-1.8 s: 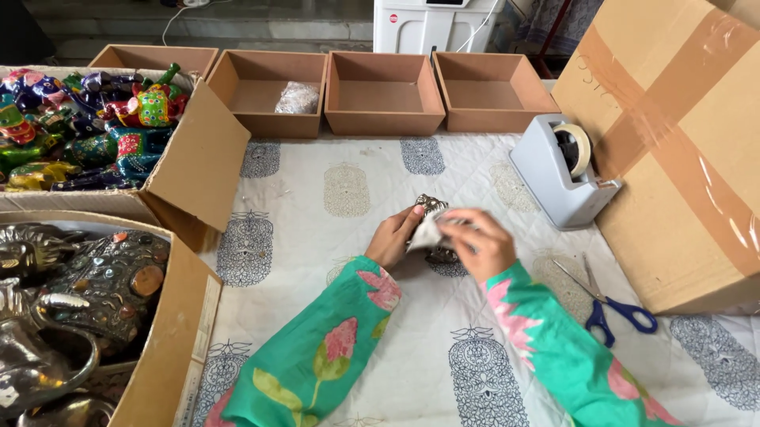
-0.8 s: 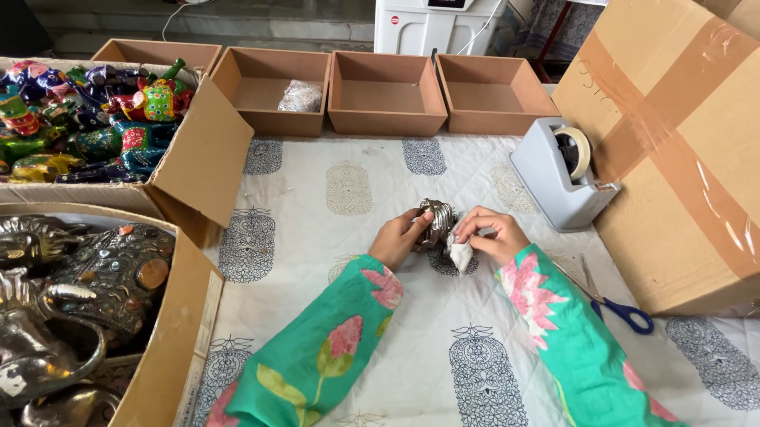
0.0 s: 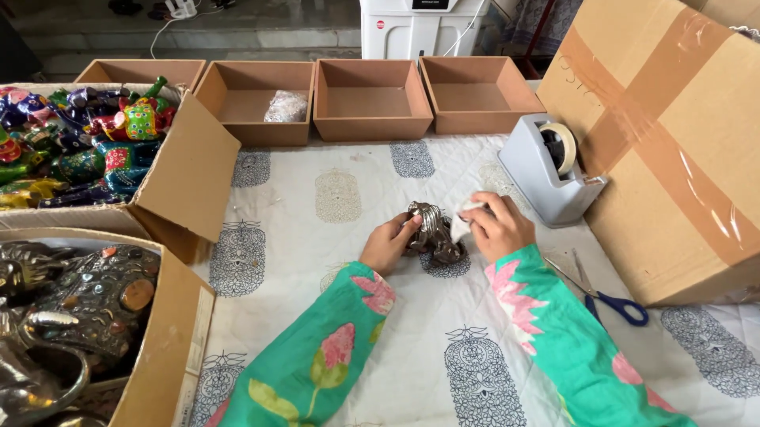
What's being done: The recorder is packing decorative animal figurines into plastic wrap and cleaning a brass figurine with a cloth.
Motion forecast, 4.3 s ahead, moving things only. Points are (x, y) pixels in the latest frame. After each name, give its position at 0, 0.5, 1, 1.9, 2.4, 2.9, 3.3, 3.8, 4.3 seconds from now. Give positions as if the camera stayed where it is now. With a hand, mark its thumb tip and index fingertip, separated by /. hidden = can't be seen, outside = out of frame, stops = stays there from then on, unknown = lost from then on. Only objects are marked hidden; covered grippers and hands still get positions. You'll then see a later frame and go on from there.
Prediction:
small white cloth: (462, 225) (456, 219) (444, 224) (471, 226) (457, 222) (458, 224) (437, 236) (428, 227) (428, 221)
right hand: (470, 225)/(463, 223) (470, 222)/(466, 218) (456, 226)/(449, 217) (466, 230)/(459, 218) (468, 229)/(451, 215) (471, 227)/(457, 216) (449, 244)/(444, 234) (439, 240)/(425, 228) (449, 225)/(433, 211)

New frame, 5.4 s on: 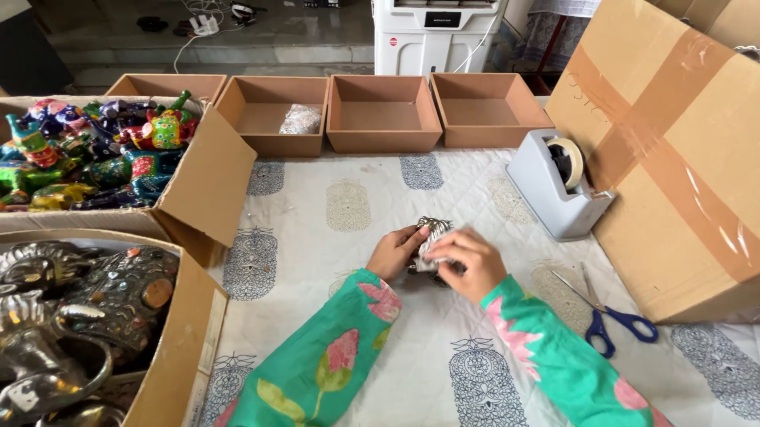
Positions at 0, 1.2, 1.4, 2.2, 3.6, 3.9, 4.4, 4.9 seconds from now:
brass animal figurine: (432, 242) (443, 257) (445, 256) (439, 254) (427, 252) (432, 249) stops
small white cloth: (429, 256) (458, 262) (466, 236) (432, 244) (430, 245) (481, 237) (479, 254) (486, 237)
left hand: (423, 229)/(426, 239) (432, 235)/(429, 247) (432, 234)/(429, 245) (420, 224)/(424, 245) (420, 225)/(420, 227) stops
right hand: (443, 259)/(430, 252) (468, 250)/(462, 247) (475, 235)/(467, 231) (431, 263)/(432, 232) (450, 247)/(434, 234) (474, 246)/(466, 237) (478, 259)/(472, 255) (478, 237)/(473, 231)

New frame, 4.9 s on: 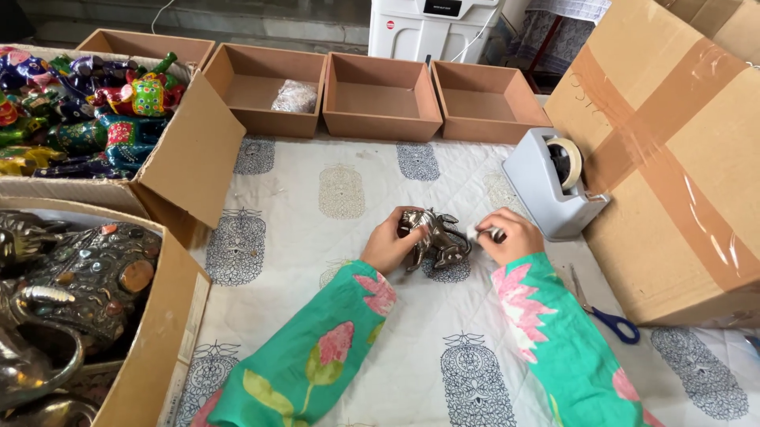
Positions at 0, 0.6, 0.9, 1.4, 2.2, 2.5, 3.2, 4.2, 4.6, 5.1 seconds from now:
small white cloth: (486, 234) (470, 231) (475, 226) (456, 224) (490, 243) (473, 227) (476, 231) (471, 240) (453, 233) (462, 257)
left hand: (426, 229)/(419, 215) (434, 245)/(430, 214) (434, 243)/(430, 214) (435, 240)/(429, 213) (433, 232)/(422, 214) (434, 235)/(425, 214) (437, 238)/(428, 214) (432, 232)/(421, 214) stops
right hand: (477, 233)/(473, 226) (454, 236)/(459, 230) (477, 223)/(475, 225) (463, 236)/(455, 215) (485, 247)/(477, 235) (463, 231)/(462, 213) (472, 231)/(477, 217) (481, 248)/(466, 235) (463, 239)/(456, 222) (465, 260)/(464, 249)

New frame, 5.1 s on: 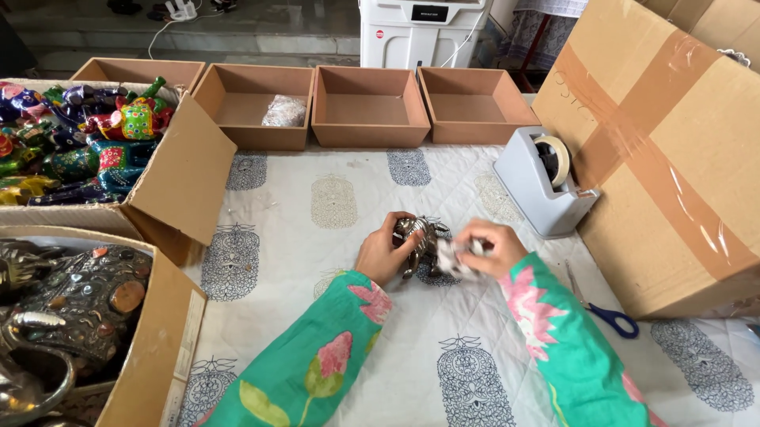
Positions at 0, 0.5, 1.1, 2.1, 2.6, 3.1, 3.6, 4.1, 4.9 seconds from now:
brass animal figurine: (423, 246) (426, 248) (430, 253) (425, 233) (439, 247) (425, 233) stops
small white cloth: (455, 259) (456, 232) (436, 240) (473, 236) (482, 238) (434, 247) (463, 233) (465, 226) (433, 248)
left hand: (420, 234)/(409, 220) (404, 224)/(406, 215) (426, 255)/(409, 210) (432, 254)/(408, 220) (439, 271)/(423, 220) (427, 260)/(414, 244) (436, 269)/(419, 251) (436, 264)/(418, 249) (438, 266)/(420, 241)
right hand: (458, 261)/(456, 250) (451, 240)/(446, 227) (426, 259)/(438, 213) (457, 230)/(470, 230) (479, 233)/(481, 220) (440, 254)/(435, 242) (462, 239)/(462, 229) (468, 239)/(462, 229) (444, 257)/(434, 244)

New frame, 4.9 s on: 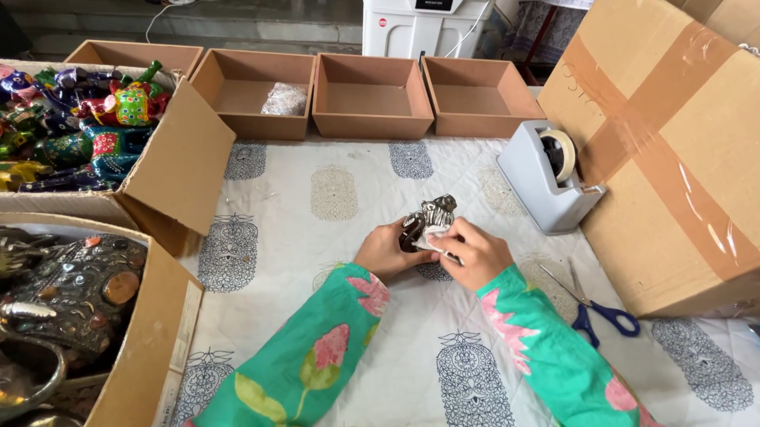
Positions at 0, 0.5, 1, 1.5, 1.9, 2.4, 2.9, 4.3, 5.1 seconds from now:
small white cloth: (433, 240) (428, 245) (420, 234) (430, 243) (436, 248) (431, 247) (433, 240) (436, 252) (480, 226)
left hand: (438, 258)/(420, 232) (404, 214)/(405, 236) (397, 209)/(392, 247) (413, 219)/(411, 233) (414, 219)/(410, 232) (412, 219)/(412, 230) (405, 213)/(405, 240) (413, 218)/(411, 233) (437, 260)/(424, 234)
right hand: (444, 249)/(434, 235) (435, 254)/(422, 242) (429, 256)/(414, 243) (440, 267)/(440, 266) (439, 272)/(433, 272) (438, 261)/(426, 249) (436, 252)/(424, 238) (436, 260)/(430, 253) (479, 218)/(476, 209)

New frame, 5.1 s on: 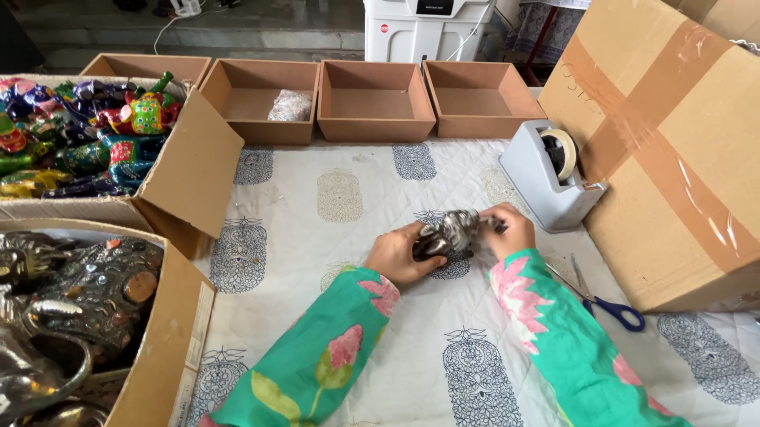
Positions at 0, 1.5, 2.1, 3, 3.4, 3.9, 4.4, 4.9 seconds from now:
small white cloth: (486, 230) (480, 216) (471, 225) (463, 235) (463, 238) (477, 250) (457, 228) (461, 225)
left hand: (444, 262)/(431, 237) (438, 254)/(424, 231) (426, 244)/(433, 218) (423, 250)/(424, 197) (419, 252)/(429, 215) (431, 261)/(436, 224) stops
right hand: (485, 222)/(482, 213) (474, 222)/(479, 208) (461, 227)/(465, 216) (468, 237)/(464, 228) (470, 243)/(459, 236) (477, 249)/(469, 248) (469, 236)/(455, 224) (474, 239)/(449, 223)

